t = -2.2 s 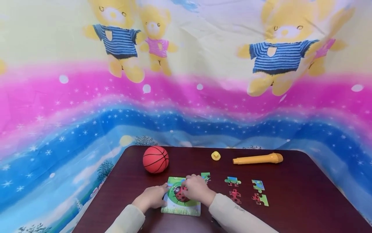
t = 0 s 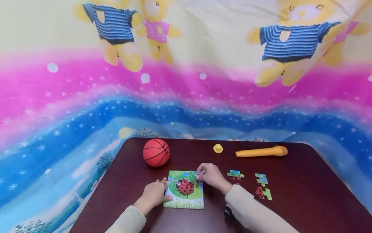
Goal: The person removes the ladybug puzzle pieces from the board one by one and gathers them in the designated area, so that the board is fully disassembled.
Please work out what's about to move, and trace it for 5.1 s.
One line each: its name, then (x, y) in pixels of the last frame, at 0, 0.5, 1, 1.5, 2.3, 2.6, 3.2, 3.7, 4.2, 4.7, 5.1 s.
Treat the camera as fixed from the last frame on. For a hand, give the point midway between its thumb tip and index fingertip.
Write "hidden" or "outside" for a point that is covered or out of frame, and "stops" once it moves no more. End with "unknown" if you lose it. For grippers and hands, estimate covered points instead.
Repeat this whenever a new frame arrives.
green puzzle edge piece with part of ladybug head: (194, 179) (208, 181) (208, 186) (210, 187) stops
light green and white puzzle corner piece: (198, 203) (198, 203) (198, 203) (198, 203) (198, 203) (193, 210) (198, 199) (217, 212) (263, 215) (280, 215) (278, 217)
left hand: (173, 193) (169, 193) (164, 192) (174, 197) (175, 196) stops
right hand: (199, 176) (213, 180) (213, 184) (195, 198) (190, 204) (190, 207) (191, 197) (210, 202) (255, 206) (276, 207) (270, 204)

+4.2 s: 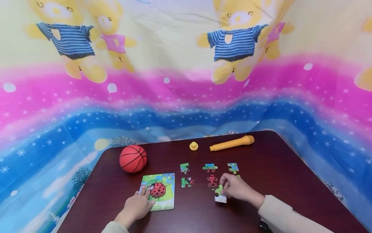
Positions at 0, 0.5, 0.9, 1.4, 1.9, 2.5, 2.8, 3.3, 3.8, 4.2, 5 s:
light green and white puzzle corner piece: (220, 195) (239, 195) stops
green and white puzzle edge piece with grass: (158, 206) (158, 206) (158, 206) (158, 206) (158, 206) (158, 206) (158, 206) (156, 204) (163, 196) (194, 199) (214, 199)
left hand: (153, 197) (154, 197) (154, 196) (148, 192) (142, 193) (143, 194) stops
right hand: (222, 191) (242, 190) (236, 188) (190, 184) (162, 195) (161, 208) (161, 205) (158, 199) (169, 192) (199, 194) (220, 194)

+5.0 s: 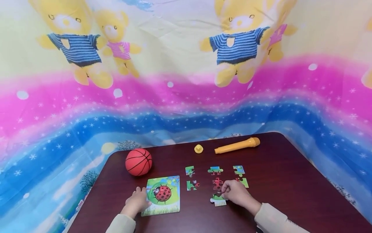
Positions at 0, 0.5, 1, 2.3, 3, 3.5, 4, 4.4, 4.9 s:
pale puzzle corner piece with grass: (149, 210) (149, 210) (149, 210) (149, 210) (147, 205) (147, 203) (173, 197) (189, 200) (192, 201)
right hand: (225, 196) (224, 197) (200, 193) (156, 197) (150, 205) (148, 197) (173, 191) (188, 194) (192, 194)

